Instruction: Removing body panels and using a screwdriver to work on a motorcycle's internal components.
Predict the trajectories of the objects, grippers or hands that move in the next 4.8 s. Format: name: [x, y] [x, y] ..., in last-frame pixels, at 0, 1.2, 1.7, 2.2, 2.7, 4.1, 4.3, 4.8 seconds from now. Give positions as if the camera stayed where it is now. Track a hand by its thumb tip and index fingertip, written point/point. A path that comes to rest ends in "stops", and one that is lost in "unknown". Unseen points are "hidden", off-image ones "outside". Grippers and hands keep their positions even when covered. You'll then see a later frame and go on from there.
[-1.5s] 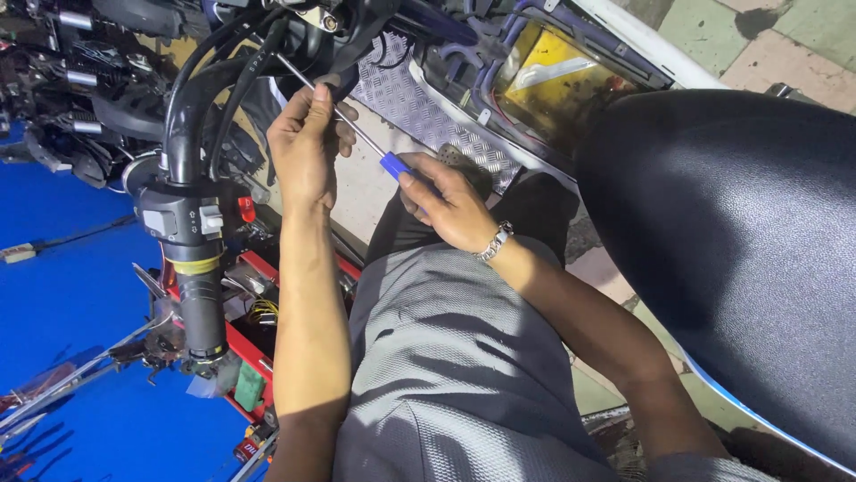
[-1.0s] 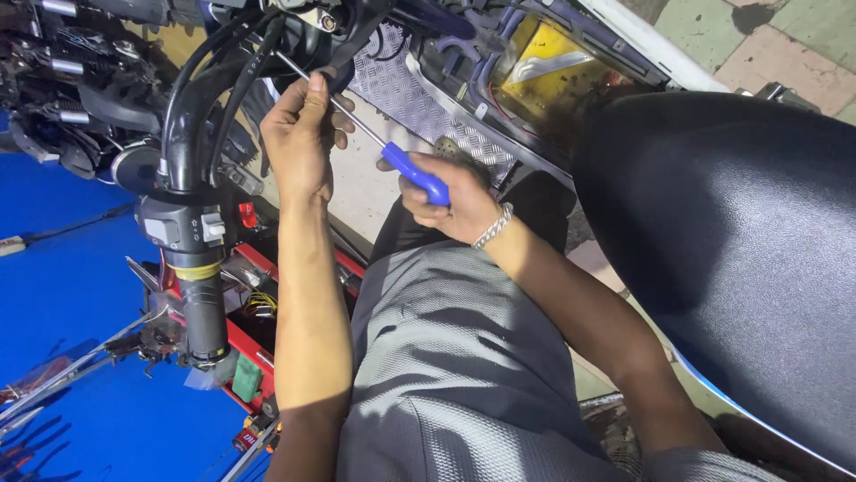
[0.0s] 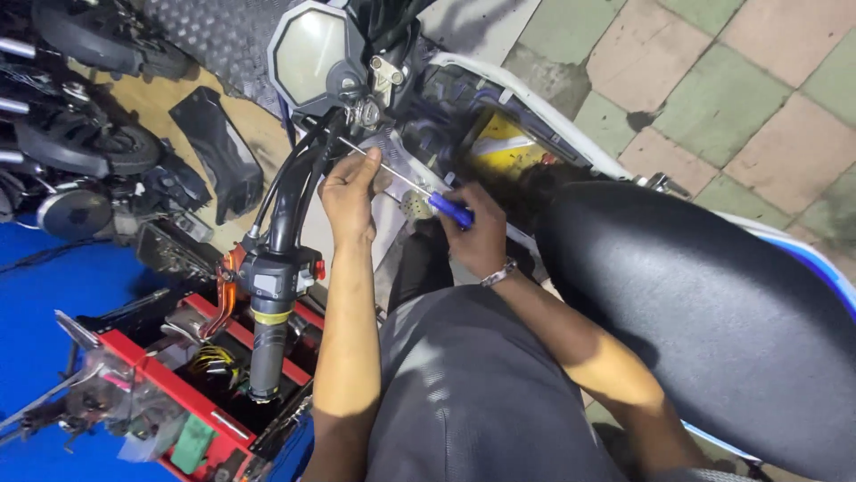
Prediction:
blue-handled screwdriver: [412, 185] [400, 178] [407, 197] [415, 188] [417, 175] [497, 191] [502, 193] [505, 199]
left hand: [377, 150]/[372, 156] [383, 151]/[376, 152] [364, 135]/[364, 141] [351, 144]/[353, 129] [374, 125]/[369, 115] [287, 126]/[310, 135] [294, 130]/[317, 139] [273, 124]/[305, 138]
right hand: [440, 207]/[444, 199] [400, 195]/[409, 184] [389, 200]/[401, 188] [403, 184]/[408, 168] [407, 183]/[409, 170] [488, 208]/[496, 195] [490, 208]/[498, 196] [493, 212]/[502, 202]

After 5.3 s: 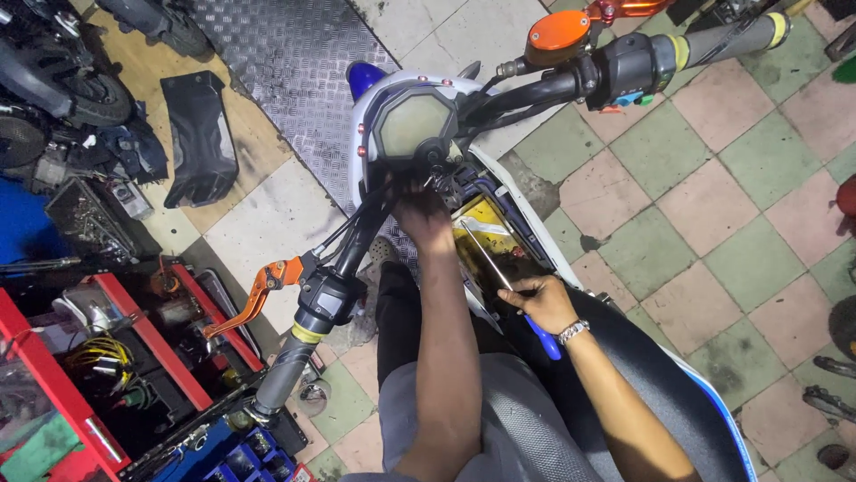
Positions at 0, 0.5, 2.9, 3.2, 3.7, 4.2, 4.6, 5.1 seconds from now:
blue-handled screwdriver: [511, 289] [522, 309] outside outside outside outside [713, 3] [611, 96]
left hand: [394, 189]/[402, 189] [448, 228]/[441, 224] outside outside outside outside outside [662, 79]/[652, 90]
right hand: [498, 297]/[505, 290] [508, 292]/[512, 296] outside outside outside outside outside outside

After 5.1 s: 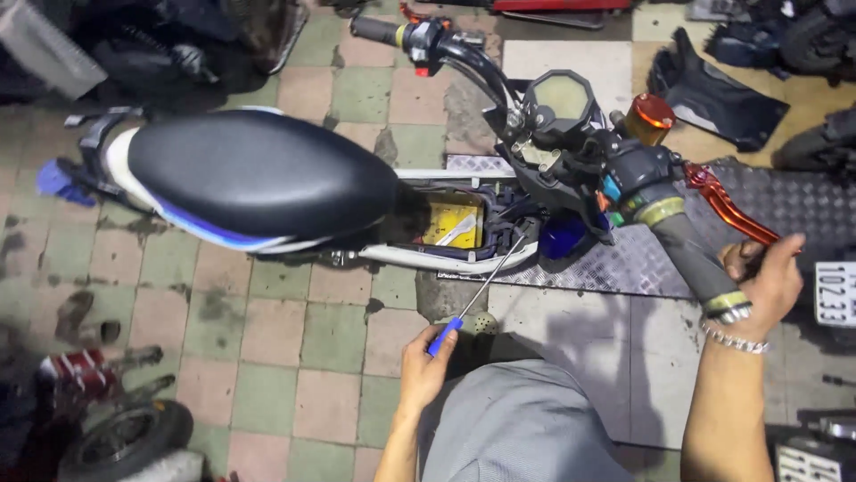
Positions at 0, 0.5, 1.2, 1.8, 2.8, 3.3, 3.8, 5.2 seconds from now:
blue-handled screwdriver: [472, 301] [471, 242] [502, 195] [518, 223] [520, 219] [516, 219] [522, 227] [513, 222]
left hand: [454, 333]/[451, 334] [450, 254]/[454, 259] [470, 214]/[472, 221] [496, 236]/[497, 239] [497, 242]/[495, 225] [502, 237]/[488, 218] [482, 231]/[508, 255] [478, 252]/[465, 230]
right hand: [799, 237]/[751, 257] [539, 219]/[538, 219] [545, 162]/[533, 164] [561, 187]/[566, 188] [584, 205]/[555, 187] [536, 197]/[540, 197] [544, 198]/[548, 202] [538, 195]/[543, 203]

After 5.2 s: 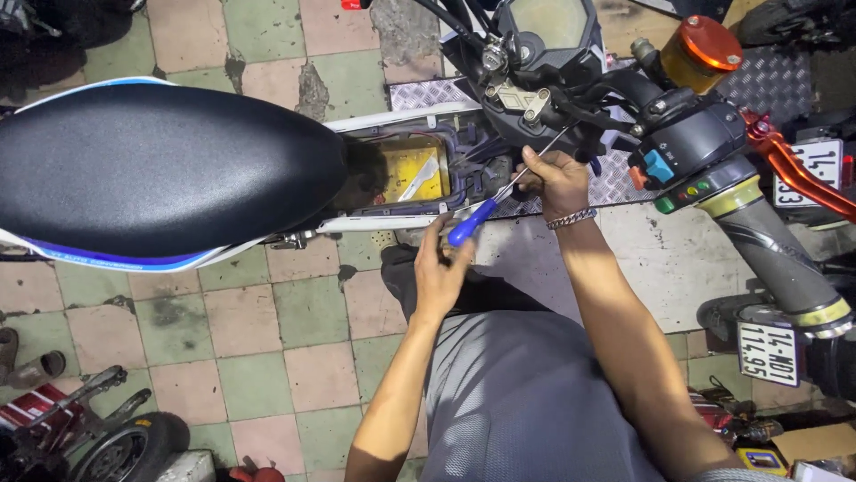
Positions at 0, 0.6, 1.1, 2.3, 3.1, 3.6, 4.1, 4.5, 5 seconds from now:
blue-handled screwdriver: [504, 191] [501, 193] [508, 193] [348, 255] [523, 220] [531, 229] [536, 232] [539, 233] [543, 222]
left hand: [472, 243]/[450, 215] [490, 238]/[465, 214] [469, 214]/[480, 224] [312, 278]/[319, 287] [495, 246]/[494, 247] [511, 261]/[511, 262] [519, 265]/[516, 265] [525, 265]/[523, 267] [531, 263]/[515, 249]
right hand: [526, 149]/[533, 158] [522, 152]/[530, 158] [566, 133]/[563, 134] [407, 169]/[413, 188] [575, 166]/[584, 157] [577, 169]/[587, 156] [582, 173]/[584, 156] [583, 172]/[588, 156] [583, 168]/[575, 154]

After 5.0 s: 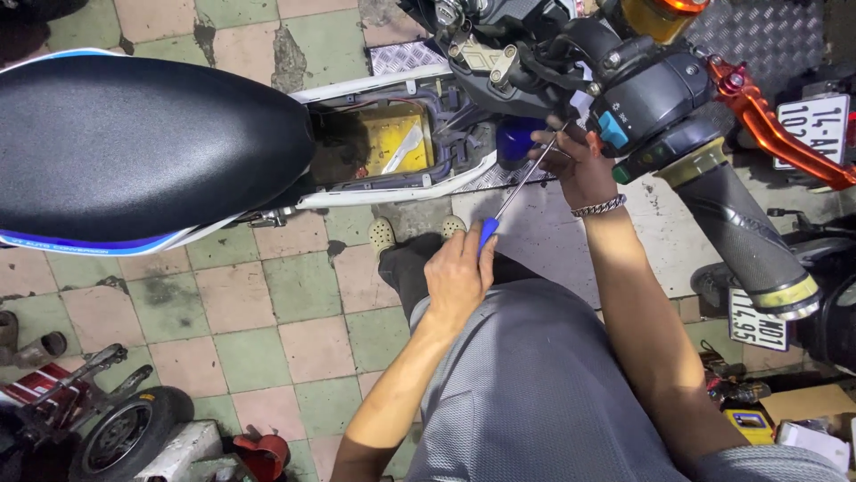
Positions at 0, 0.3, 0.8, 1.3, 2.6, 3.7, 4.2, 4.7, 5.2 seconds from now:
blue-handled screwdriver: [512, 195] [510, 205] [508, 194] [514, 208] [503, 197] [499, 200] [472, 213] [447, 229] [435, 235]
left hand: [496, 240]/[481, 225] [478, 220]/[484, 246] [454, 239]/[462, 247] [478, 237]/[491, 265] [454, 250]/[442, 235] [476, 245]/[472, 246] [451, 260]/[448, 258] [427, 271]/[425, 272] [420, 276]/[416, 279]
right hand: [558, 135]/[551, 119] [536, 161]/[532, 158] [532, 147]/[529, 155] [542, 149]/[537, 156] [524, 149]/[537, 160] [529, 151]/[534, 155] [574, 130]/[561, 119] [573, 127]/[565, 118] [568, 118]/[562, 113]

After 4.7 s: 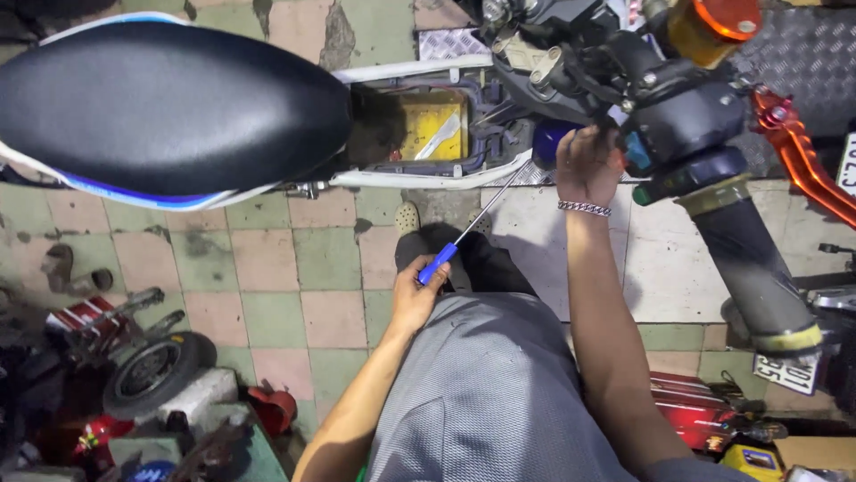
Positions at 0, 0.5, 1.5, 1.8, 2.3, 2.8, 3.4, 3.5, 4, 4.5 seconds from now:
blue-handled screwdriver: [471, 226] [458, 230] [444, 242] [436, 260] [463, 278] [502, 257] [528, 191] [529, 189] [542, 187] [548, 186]
left hand: [446, 265]/[444, 266] [439, 269]/[435, 271] [427, 278]/[424, 282] [425, 289]/[422, 295] [456, 294]/[457, 301] [476, 283]/[478, 280] [504, 212]/[507, 205] [504, 210]/[510, 201] [520, 213]/[523, 203] [532, 213]/[527, 198]
right hand: [614, 138]/[607, 129] [610, 128]/[605, 122] [535, 160]/[541, 166] [472, 163]/[479, 163] [507, 219]/[497, 219] [546, 212]/[544, 202] [577, 160]/[579, 144] [576, 159]/[579, 142] [588, 152]/[583, 144] [594, 148]/[588, 139]

